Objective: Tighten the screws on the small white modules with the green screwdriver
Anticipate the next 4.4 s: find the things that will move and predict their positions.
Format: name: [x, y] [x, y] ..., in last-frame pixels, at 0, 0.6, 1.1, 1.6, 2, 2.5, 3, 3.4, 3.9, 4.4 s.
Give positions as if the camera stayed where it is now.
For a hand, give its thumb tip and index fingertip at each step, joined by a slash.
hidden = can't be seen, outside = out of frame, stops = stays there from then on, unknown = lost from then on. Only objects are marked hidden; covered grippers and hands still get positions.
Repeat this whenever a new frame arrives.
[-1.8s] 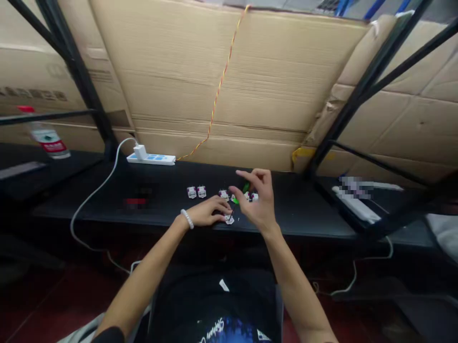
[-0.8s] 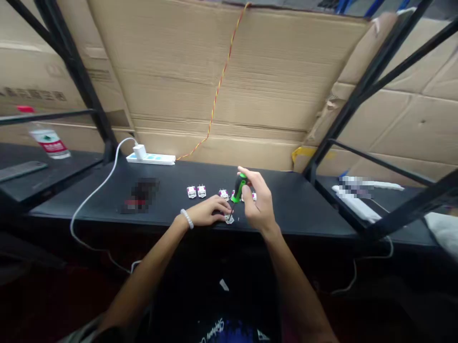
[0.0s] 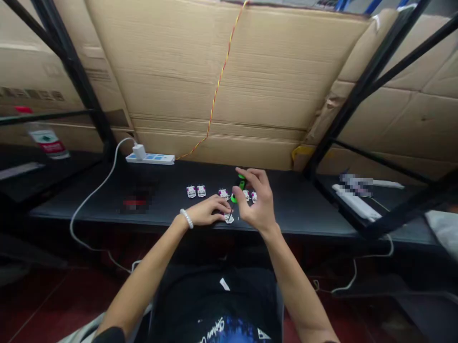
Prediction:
green and black screwdriver: [237, 192] [237, 191] [234, 193] [234, 192] [236, 192] [270, 194] stops
right hand: [238, 187]/[235, 170] [240, 188]/[235, 168] [234, 189]/[234, 170] [233, 188]/[235, 170] [236, 188]/[236, 168] [271, 192]/[281, 172] stops

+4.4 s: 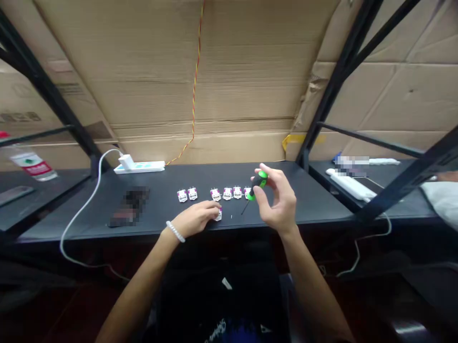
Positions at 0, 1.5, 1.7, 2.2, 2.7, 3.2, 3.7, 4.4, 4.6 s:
green and black screwdriver: [254, 189] [229, 214] stops
left hand: [213, 215]/[218, 221] [211, 218]/[213, 222] [211, 218]/[212, 221] [208, 216]/[210, 218] [208, 216]/[210, 220] [205, 219]/[210, 217] [210, 218]/[212, 221] stops
right hand: [255, 190]/[259, 166] [222, 220]/[210, 203] [220, 221]/[210, 205] [218, 223]/[210, 209] stops

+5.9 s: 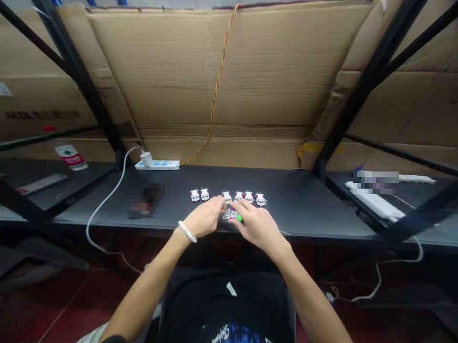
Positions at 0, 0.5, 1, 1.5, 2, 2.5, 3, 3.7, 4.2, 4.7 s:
green and black screwdriver: [241, 219] [236, 219] [238, 217] [244, 217] [247, 217] [248, 215] [250, 213] [280, 195] [251, 198] [249, 198]
left hand: [221, 211]/[224, 214] [219, 206]/[222, 208] [219, 197]/[219, 202] [219, 202]/[224, 208] [222, 200]/[226, 205] [226, 210]/[234, 204] [230, 220]/[234, 205] [224, 226]/[234, 210] [225, 224]/[229, 216] [226, 223]/[234, 215]
right hand: [232, 219]/[229, 204] [229, 216]/[227, 204] [228, 212]/[227, 205] [231, 214]/[229, 205] [233, 212]/[232, 204] [233, 214]/[231, 203] [234, 213]/[231, 203] [275, 193]/[289, 173] [247, 197]/[257, 179] [243, 199]/[254, 180]

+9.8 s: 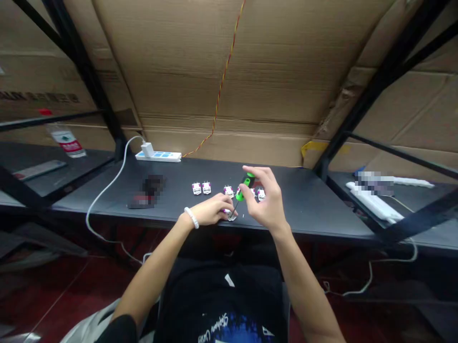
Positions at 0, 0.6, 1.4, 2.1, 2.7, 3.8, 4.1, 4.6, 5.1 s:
green and black screwdriver: [243, 191] [242, 190] [246, 191] [247, 191] [249, 192] [249, 191] [251, 189] [262, 190] [272, 191]
left hand: [228, 217]/[236, 218] [227, 217]/[234, 219] [227, 216]/[231, 219] [227, 215]/[232, 218] [225, 215]/[229, 219] [233, 226]/[231, 218] [233, 223]/[233, 217] [229, 214]/[231, 218] [230, 212]/[233, 215]
right hand: [243, 186]/[241, 169] [246, 187]/[242, 163] [246, 190]/[246, 168] [249, 193]/[251, 170] [249, 187]/[253, 169] [247, 190]/[252, 170] [257, 186]/[260, 163] [269, 188]/[274, 165] [277, 189]/[286, 165]

